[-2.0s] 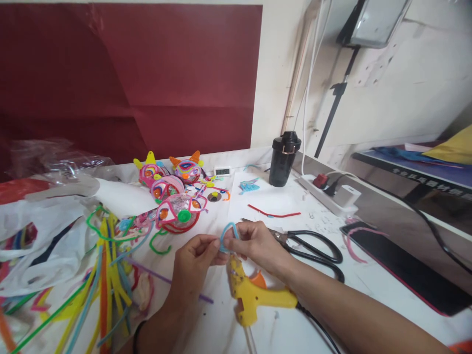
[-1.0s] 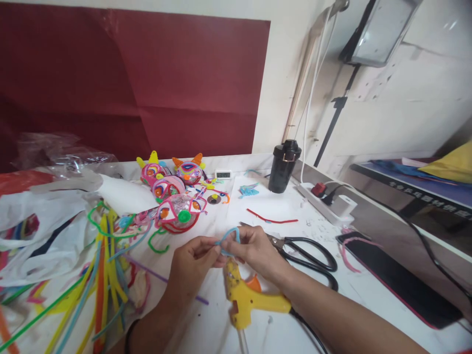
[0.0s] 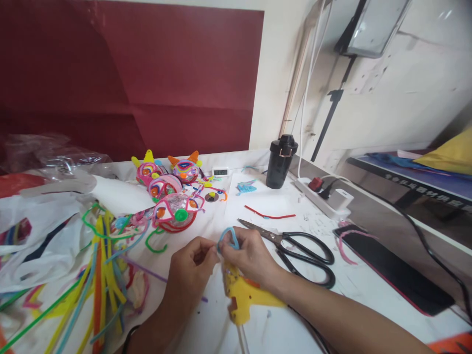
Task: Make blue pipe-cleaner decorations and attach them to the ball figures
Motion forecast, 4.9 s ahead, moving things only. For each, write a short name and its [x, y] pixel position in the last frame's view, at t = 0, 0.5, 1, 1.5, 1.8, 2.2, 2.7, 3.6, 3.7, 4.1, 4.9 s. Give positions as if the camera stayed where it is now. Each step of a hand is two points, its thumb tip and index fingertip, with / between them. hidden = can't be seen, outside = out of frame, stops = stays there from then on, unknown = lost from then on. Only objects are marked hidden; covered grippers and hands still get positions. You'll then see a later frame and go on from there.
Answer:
left hand: [217, 250]/[217, 256] [219, 240]/[217, 253] [223, 245]/[215, 249] [222, 244]/[217, 245] [223, 246]/[219, 255] [222, 244]/[219, 250] [222, 244]/[222, 251] [221, 243]/[219, 249] stops
right hand: [223, 246]/[225, 253] [224, 242]/[231, 249] [221, 248]/[227, 254] [219, 243]/[226, 253] [220, 244]/[224, 249] [223, 242]/[220, 245] [221, 240]/[219, 235] [224, 246]/[227, 224] [223, 246]/[228, 225] [221, 247]/[229, 223] [218, 247]/[227, 228]

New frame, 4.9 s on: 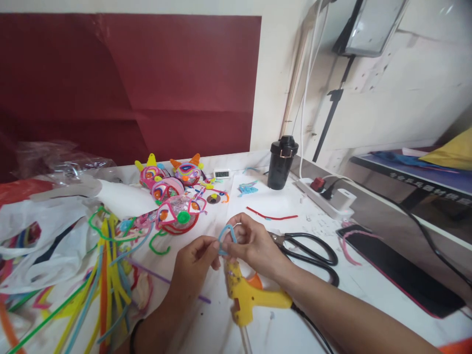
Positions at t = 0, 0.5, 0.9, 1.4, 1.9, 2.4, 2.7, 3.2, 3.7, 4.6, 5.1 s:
small blue pipe-cleaner triangle: [226, 240] [220, 236] [216, 238] [216, 244] [220, 236] [219, 234] [220, 233] [218, 237] [218, 238] [220, 232] [223, 225]
long blue pipe cleaner: [138, 246] [138, 246] [138, 246] [138, 246] [138, 246] [140, 244] [136, 235] [111, 209] [107, 171] [138, 134] [171, 188]
left hand: [220, 243]/[221, 251] [214, 236]/[214, 249] [221, 243]/[222, 250] [219, 244]/[220, 256] [207, 232]/[208, 231] [124, 260]/[128, 266] [116, 249]/[113, 257] [64, 215]/[50, 223] [40, 158]/[39, 157] [105, 149]/[96, 133] [202, 213]/[206, 212]
right hand: [220, 248]/[229, 229] [224, 233]/[232, 243] [222, 237]/[228, 247] [219, 244]/[227, 255] [224, 234]/[233, 248] [225, 233]/[229, 243] [226, 232]/[229, 241] [224, 236]/[231, 247] [224, 236]/[230, 248] [225, 231]/[232, 242] [229, 222]/[233, 233]

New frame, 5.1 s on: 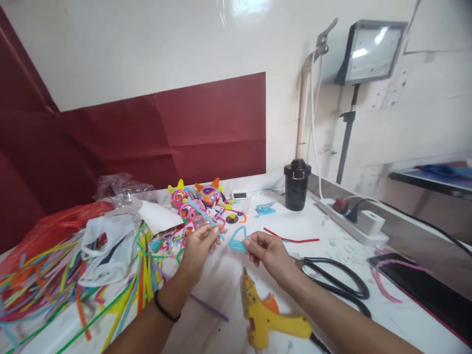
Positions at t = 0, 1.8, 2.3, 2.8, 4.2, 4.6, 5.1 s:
small blue pipe-cleaner triangle: [238, 241] [231, 245] [233, 248] [235, 251] [232, 254] [229, 249] [223, 241]
long blue pipe cleaner: [196, 207] [204, 220] [210, 220] [232, 210] [213, 223] [224, 214] [252, 214]
left hand: [220, 229]/[224, 228] [226, 248]/[228, 252] [229, 257]/[232, 254] [229, 256]/[234, 256] [226, 253]/[229, 268] [221, 247]/[229, 252] [221, 247]/[219, 241]

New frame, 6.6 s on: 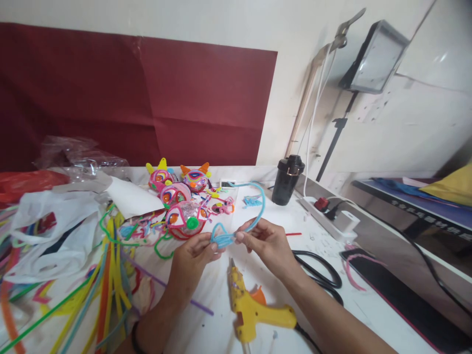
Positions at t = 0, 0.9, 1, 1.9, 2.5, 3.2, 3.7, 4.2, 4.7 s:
small blue pipe-cleaner triangle: [221, 237] [221, 237] [221, 237] [220, 238] [222, 239] [222, 240] [226, 243] [229, 250] [231, 252]
long blue pipe cleaner: [263, 206] [262, 211] [262, 211] [261, 215] [259, 219] [258, 217] [245, 218] [243, 220] [240, 217]
left hand: [218, 243]/[214, 236] [218, 242]/[215, 236] [219, 242]/[214, 236] [219, 241]/[211, 239] [221, 243]/[214, 242] [221, 243]/[214, 242] [223, 246]/[218, 243] [227, 251]/[223, 251] [226, 251]/[223, 250]
right hand: [237, 234]/[241, 233] [234, 239]/[239, 236] [233, 239]/[238, 236] [231, 240]/[233, 239] [233, 240]/[235, 235] [233, 238]/[233, 239] [236, 241]/[235, 246] [240, 248]/[235, 253] [241, 250]/[241, 256]

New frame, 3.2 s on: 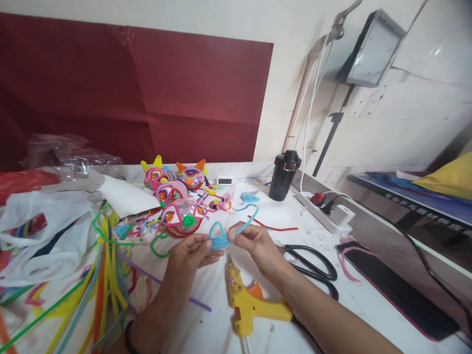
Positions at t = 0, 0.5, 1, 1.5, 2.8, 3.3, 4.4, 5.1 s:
small blue pipe-cleaner triangle: [218, 237] [222, 241] [225, 247] [227, 249] [245, 213] [249, 211] [254, 210] [249, 213]
long blue pipe cleaner: [254, 213] [241, 214] [239, 216] [236, 214] [233, 194] [235, 195] [191, 206] [182, 237]
left hand: [217, 240]/[210, 240] [219, 243]/[214, 240] [223, 248]/[220, 248] [222, 249]/[219, 247] [236, 218]/[231, 213] [240, 215]/[238, 210] [247, 213]/[243, 211] [243, 212]/[241, 218]
right hand: [229, 235]/[229, 236] [232, 238]/[231, 243] [236, 245]/[231, 250] [237, 247]/[237, 253] [261, 214]/[251, 210] [262, 211]/[256, 208] [268, 211]/[260, 214] [259, 214]/[256, 218]

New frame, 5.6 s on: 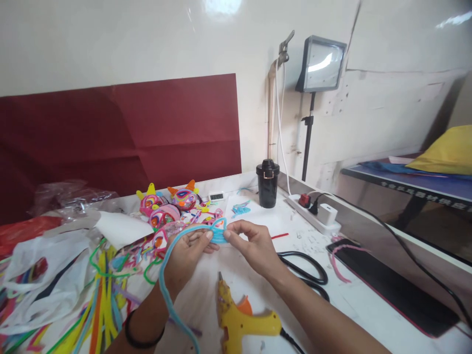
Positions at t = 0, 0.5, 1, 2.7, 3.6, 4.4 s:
small blue pipe-cleaner triangle: [219, 232] [220, 232] [220, 233] [220, 234] [218, 239] [226, 243]
long blue pipe cleaner: [163, 265] [160, 267] [160, 267] [171, 271] [180, 280] [182, 282]

